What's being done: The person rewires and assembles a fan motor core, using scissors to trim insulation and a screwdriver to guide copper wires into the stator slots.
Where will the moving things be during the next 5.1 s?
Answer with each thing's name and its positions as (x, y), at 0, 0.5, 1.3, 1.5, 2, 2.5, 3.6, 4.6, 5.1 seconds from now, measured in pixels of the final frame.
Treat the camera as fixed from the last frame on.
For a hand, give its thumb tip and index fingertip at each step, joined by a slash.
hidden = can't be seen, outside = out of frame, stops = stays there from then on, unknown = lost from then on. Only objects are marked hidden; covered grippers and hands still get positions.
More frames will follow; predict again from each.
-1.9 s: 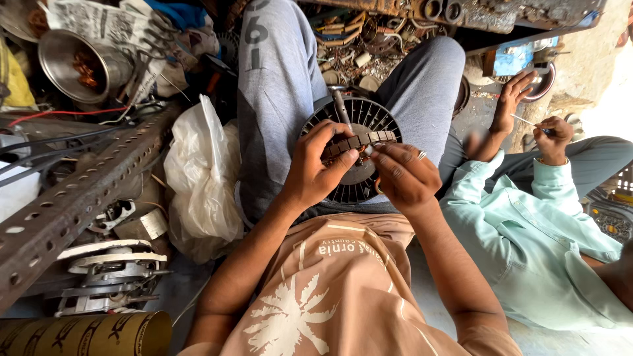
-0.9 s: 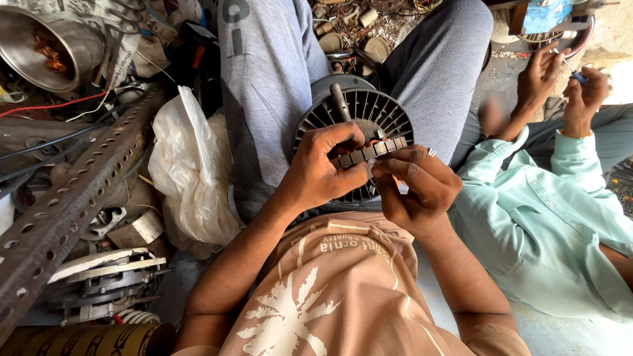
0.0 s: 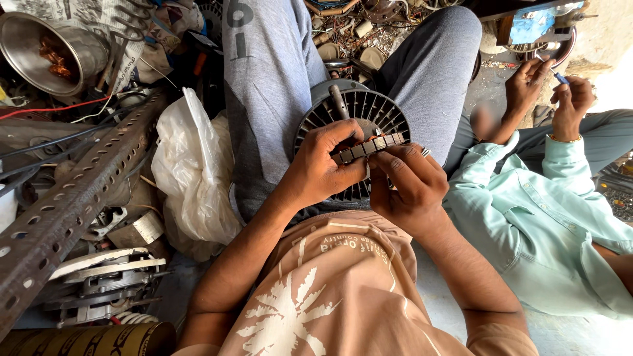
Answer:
copper-wound stator with shaft: (367, 149) (365, 152) (365, 166) (366, 164) (372, 163) stops
left hand: (363, 160)/(358, 149) (361, 160)/(358, 142) (372, 166)/(356, 155) (372, 161)/(356, 150) (365, 174)/(364, 143) (307, 185)/(315, 142) (316, 184)/(317, 175) (375, 240)/(362, 237) (374, 181)/(362, 160)
right hand: (381, 163)/(376, 155) (380, 163)/(374, 151) (378, 165)/(402, 169) (379, 161)/(403, 168) (370, 169)/(380, 167) (344, 210)/(344, 201) (338, 206)/(336, 198) (368, 233)/(380, 223) (405, 177)/(408, 177)

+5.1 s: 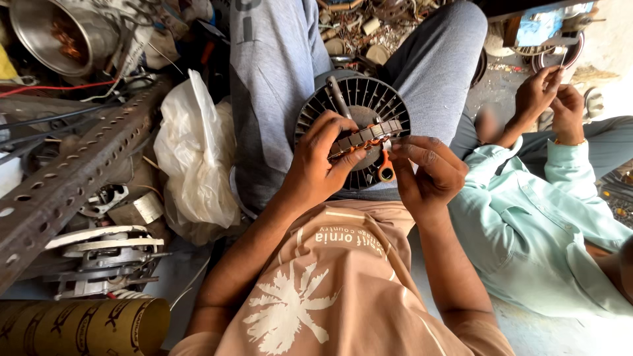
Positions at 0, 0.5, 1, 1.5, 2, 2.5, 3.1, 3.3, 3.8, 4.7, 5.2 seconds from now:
copper-wound stator with shaft: (364, 137) (362, 138) (363, 139) (364, 139) (363, 138) (363, 139) (365, 143) (368, 151) (368, 145) (362, 146) (365, 156)
left hand: (364, 151)/(354, 130) (357, 145)/(354, 132) (359, 146)/(357, 133) (359, 147)/(356, 133) (361, 147)/(358, 134) (357, 149)/(357, 128) (368, 151)/(351, 134) (373, 163)/(356, 146) (373, 156)/(355, 135) (353, 169)/(361, 135) (302, 160)/(318, 141)
right hand: (395, 149)/(398, 147) (384, 148)/(375, 143) (376, 149)/(373, 140) (378, 145)/(372, 139) (379, 151)/(368, 140) (376, 154)/(368, 139) (374, 151)/(392, 147) (380, 157)/(402, 160) (377, 157)/(390, 159) (374, 146)/(376, 147) (327, 195)/(327, 190)

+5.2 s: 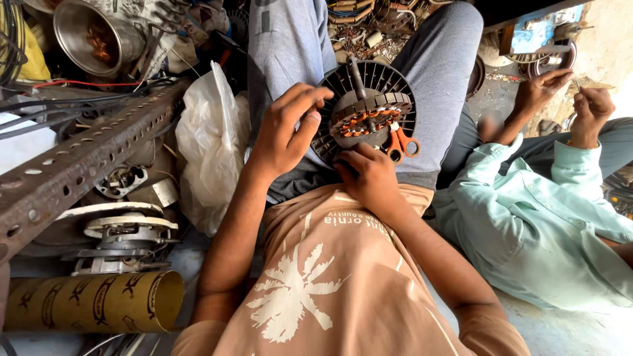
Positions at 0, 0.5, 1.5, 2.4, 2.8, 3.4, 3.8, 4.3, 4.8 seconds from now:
orange-handled scissors: (399, 140) (400, 137) (418, 168) (409, 170) (391, 194) (372, 194) (376, 196) stops
small white insulation piece: hidden hidden hidden (382, 157) (372, 150) (380, 159) (375, 160) (382, 166) (377, 169)
left hand: (315, 109)/(330, 92) (340, 154)/(322, 149) (363, 171)/(360, 166) (376, 146)/(380, 146) (378, 147)/(368, 154) (382, 156)/(373, 157) (376, 155)/(370, 158) (385, 161)/(375, 165) (383, 164)/(371, 170)
right hand: (339, 166)/(339, 159) (400, 154)/(413, 129) (438, 175)/(435, 160) (440, 181)/(428, 154) (402, 211)/(392, 171) (378, 219)/(379, 176) (391, 217)/(384, 175) (397, 218)/(389, 177) (403, 217)/(393, 178)

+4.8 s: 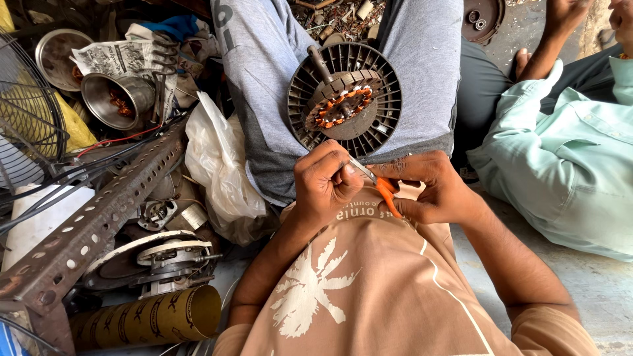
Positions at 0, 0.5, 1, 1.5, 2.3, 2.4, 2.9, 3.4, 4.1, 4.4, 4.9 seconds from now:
orange-handled scissors: (382, 185) (408, 171) (403, 155) (402, 150) (376, 180) (370, 178) (375, 182) (374, 182) (394, 122) (376, 118) (364, 113)
small white insulation piece: (351, 166) (321, 160) (302, 139) hidden hidden hidden hidden hidden hidden hidden hidden
small white insulation piece: hidden hidden hidden (309, 138) (349, 143) (349, 146) (348, 152) (350, 154) (337, 152) (322, 148) (323, 134)
left hand: (354, 160)/(347, 168) (316, 157)/(308, 164) (300, 133)/(291, 138) (310, 144)/(300, 146) (345, 141)/(347, 147) (347, 146)/(348, 148) (345, 152)/(347, 152) (348, 155)/(349, 158) (338, 150)/(333, 148) (325, 147)/(314, 147) (336, 166)/(332, 164)
right hand: (399, 205)/(377, 169) (408, 182)/(396, 155) (411, 161)/(398, 157) (412, 150)/(396, 152) (378, 202)/(370, 166) (372, 202)/(366, 163) (383, 206)/(368, 169) (387, 204)/(369, 163) (390, 137)/(401, 110) (376, 141)/(374, 125) (342, 169)/(341, 163)

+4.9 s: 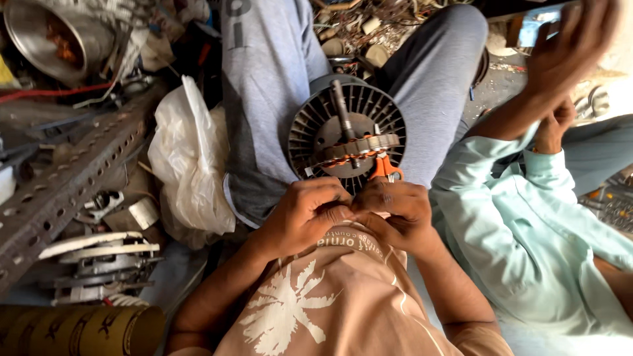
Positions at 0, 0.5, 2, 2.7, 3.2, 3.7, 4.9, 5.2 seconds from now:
copper-wound stator with shaft: (354, 149) (350, 148) (370, 157) (369, 159) (364, 164) (359, 181) (370, 165) (366, 166)
small white insulation piece: (348, 173) (354, 159) (381, 170) (380, 174) (370, 181) hidden (376, 180) (372, 183)
left hand: (353, 211)/(346, 204) (348, 163)/(336, 137) (369, 168)/(369, 152) (361, 173)/(360, 157) (356, 176)/(353, 163) (374, 190)/(370, 170) (369, 178)/(375, 154) (367, 176)/(370, 154)
right hand: (355, 212)/(357, 206) (368, 159)/(363, 159) (387, 169)/(394, 173) (390, 182)/(394, 182) (384, 187)/(386, 185) (391, 189)/(395, 187) (384, 185)/(390, 186) (388, 192)/(390, 192)

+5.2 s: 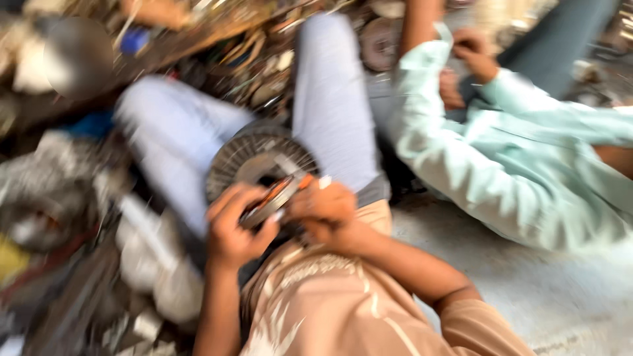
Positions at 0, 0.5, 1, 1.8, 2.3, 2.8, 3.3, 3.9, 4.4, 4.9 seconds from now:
copper-wound stator with shaft: (271, 202) (244, 220) (229, 217) (257, 204) (259, 199) (256, 193) (254, 198) (254, 202) (254, 202) (237, 195)
blue-handled screwdriver: hidden hidden hidden hidden hidden hidden hidden (453, 35) (455, 64) (301, 167)
left hand: (271, 211)/(262, 193) (247, 235)/(218, 226) (232, 222)/(206, 213) (253, 205)/(232, 200) (265, 208)/(237, 183) (246, 204)/(233, 188) (237, 210)/(226, 195) (241, 214)/(232, 199) (249, 212)/(239, 195) (233, 209)/(235, 195)
right hand: (301, 213)/(295, 214) (266, 222)/(268, 219) (299, 201)/(300, 197) (317, 173)/(314, 169) (320, 178)/(318, 174) (390, 125)/(384, 121) (418, 75)/(418, 69) (447, 57)/(434, 64) (444, 78)/(440, 86) (287, 171)/(292, 166)

